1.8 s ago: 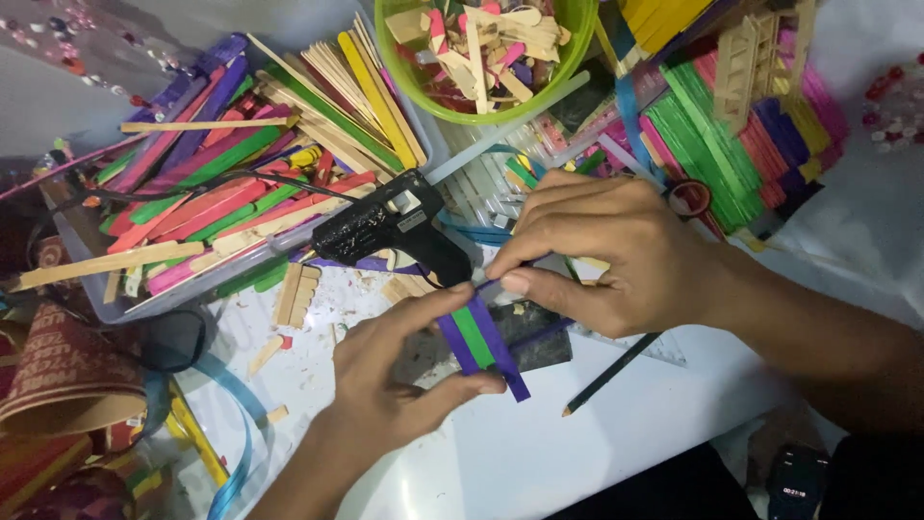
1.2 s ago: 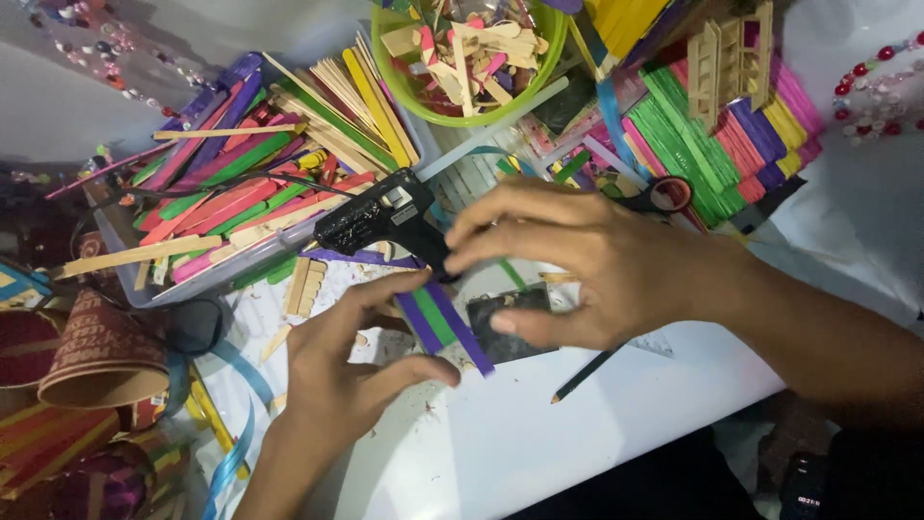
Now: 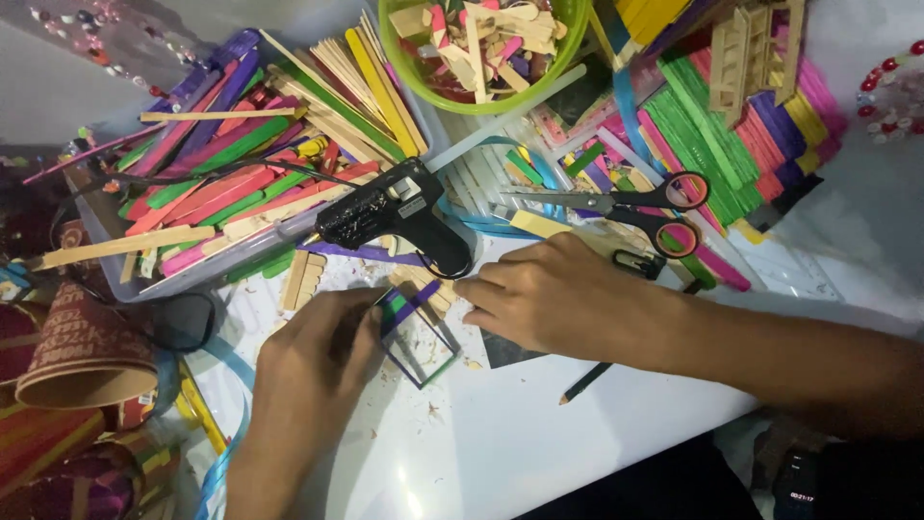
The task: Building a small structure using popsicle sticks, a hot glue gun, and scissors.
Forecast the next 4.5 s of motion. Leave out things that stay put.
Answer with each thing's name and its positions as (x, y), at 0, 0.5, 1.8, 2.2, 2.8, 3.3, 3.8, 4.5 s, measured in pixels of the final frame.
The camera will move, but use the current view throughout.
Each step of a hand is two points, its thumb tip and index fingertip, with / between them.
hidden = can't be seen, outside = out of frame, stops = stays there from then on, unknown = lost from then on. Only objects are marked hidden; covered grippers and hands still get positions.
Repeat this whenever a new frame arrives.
purple and green popsicle stick frame: (416, 335) (409, 358) (433, 333) (441, 316) stops
yellow utility knife: (585, 243) (585, 243) (585, 243) (585, 243) (580, 236) (584, 187) (538, 325) (546, 315)
plain wooden stick panel: (427, 289) (427, 289) (470, 321) (474, 331) (472, 341) stops
left hand: (373, 321)/(376, 302) (392, 322)/(399, 306) (418, 329)/(419, 306) (446, 356)/(441, 323) (445, 348)/(459, 328) (434, 346)/(452, 333) (423, 340)/(449, 330) (428, 340)/(456, 331)
right hand: (466, 311)/(469, 289) (460, 291)/(488, 305) (477, 334)/(462, 298) (477, 304)/(497, 313) (589, 252)/(584, 219) (605, 218)/(606, 215) (579, 330)/(523, 318) (595, 301)/(511, 310)

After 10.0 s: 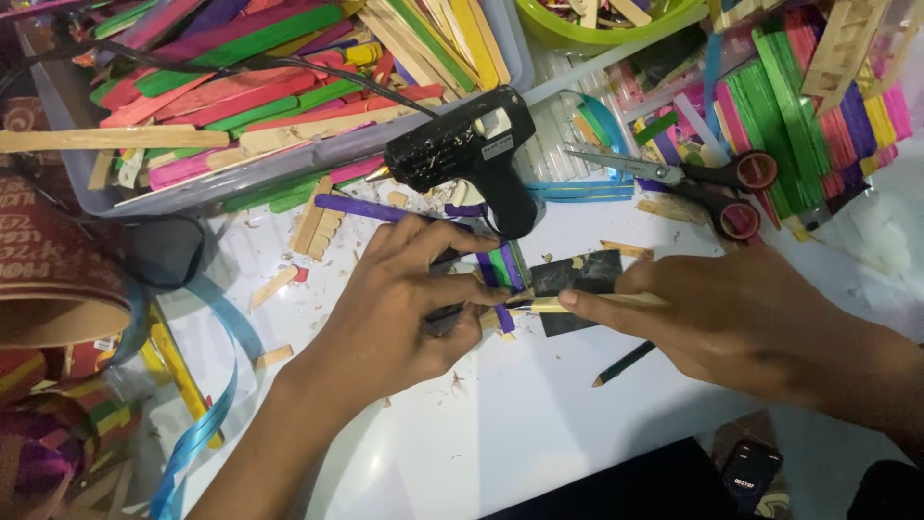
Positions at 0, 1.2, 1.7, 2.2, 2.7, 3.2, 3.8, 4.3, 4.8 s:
purple and green popsicle stick frame: (497, 274) (498, 275) (498, 276) (499, 274) (498, 276) (498, 276) (507, 292) (490, 288) (531, 306)
yellow utility knife: (598, 302) (599, 296) (584, 296) (601, 292) (588, 297) (613, 311) (684, 131) stops
left hand: (481, 306)/(506, 298) (483, 307)/(509, 296) (481, 307)/(507, 298) (482, 308)/(509, 297) (484, 306)/(508, 300) (482, 308)/(510, 296) (518, 322)/(495, 285) (504, 326)/(475, 265) (520, 351)/(504, 248)
right hand: (651, 302)/(577, 298) (664, 310)/(579, 287) (653, 303)/(559, 291) (664, 305)/(579, 282) (661, 296)/(558, 287) (680, 317)/(595, 291) (628, 305)/(623, 216) (537, 323)/(524, 306) (567, 325)/(548, 311)

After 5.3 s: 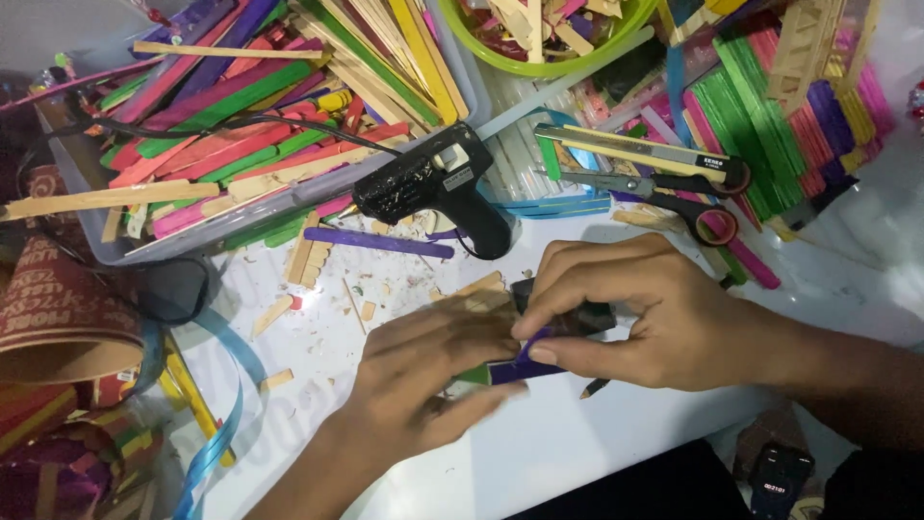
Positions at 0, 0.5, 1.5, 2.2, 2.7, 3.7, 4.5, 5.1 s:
purple and green popsicle stick frame: (502, 368) (484, 351) (503, 337) (480, 341) (461, 317) (448, 286) stops
yellow utility knife: (638, 152) (638, 152) (638, 152) (638, 152) (633, 147) (569, 266) (536, 292) (529, 289)
left hand: (516, 384)/(513, 353) (500, 363)/(492, 334) (483, 350)/(476, 281) (477, 339)/(453, 271) (451, 305)/(471, 268) (432, 312)/(444, 300) stops
right hand: (529, 351)/(512, 329) (514, 358)/(506, 338) (530, 324)/(511, 304) (526, 325)/(524, 285) (645, 177)/(651, 125) (601, 287)/(569, 266) (595, 274)/(512, 290) (576, 268)/(506, 282)

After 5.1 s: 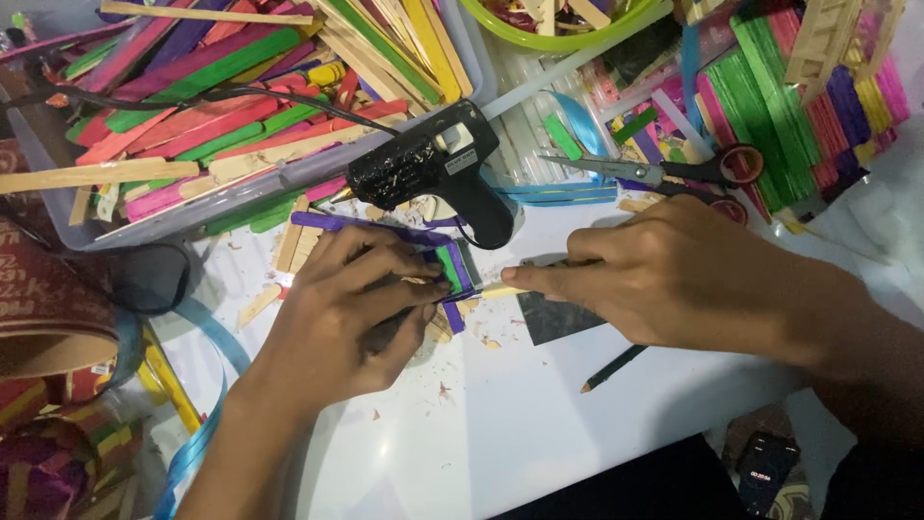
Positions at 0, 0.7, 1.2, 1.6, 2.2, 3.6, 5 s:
purple and green popsicle stick frame: (448, 277) (450, 277) (448, 277) (449, 278) (448, 278) (447, 280) (480, 305)
yellow utility knife: (537, 283) (544, 291) (546, 290) (539, 300) (542, 294) (535, 297) (632, 122)
left hand: (433, 299)/(446, 294) (435, 302)/(442, 298) (434, 304)/(438, 301) (435, 301)/(445, 295) (436, 300)/(442, 300) (433, 299)/(441, 301) (491, 343)/(484, 325)
right hand: (582, 260)/(508, 274) (627, 280)/(516, 280) (624, 278)/(517, 280) (605, 282)/(507, 287) (627, 277)/(515, 280) (614, 271)/(508, 282) (568, 356)/(561, 255)

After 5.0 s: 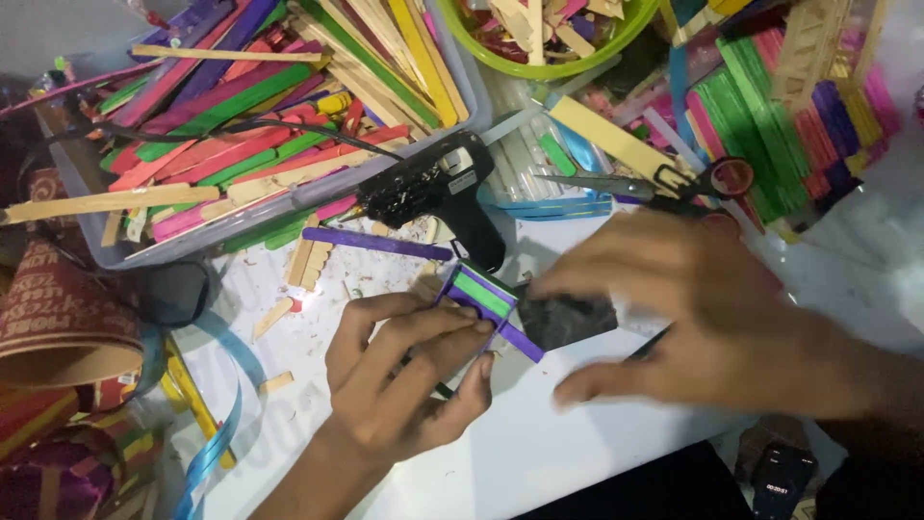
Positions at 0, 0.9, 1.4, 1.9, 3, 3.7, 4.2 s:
purple and green popsicle stick frame: (476, 315) (482, 343) (483, 338) (495, 365) (468, 369) (490, 376) (499, 369)
small purple stick offcut: (524, 344) (529, 345) (519, 348) (516, 347) hidden (557, 233) (557, 233)
left hand: (487, 351)/(481, 334) (508, 368)/(499, 311) (510, 359)/(494, 304) (514, 385)/(494, 300) (440, 348)/(454, 339) (487, 367)/(486, 351) (511, 370)/(501, 352)
right hand: (564, 364)/(555, 267) (521, 349)/(512, 337) (521, 343)/(526, 337) (524, 347)/(514, 340) (562, 400)/(567, 413) (523, 367)/(515, 357) (534, 340)/(536, 346)

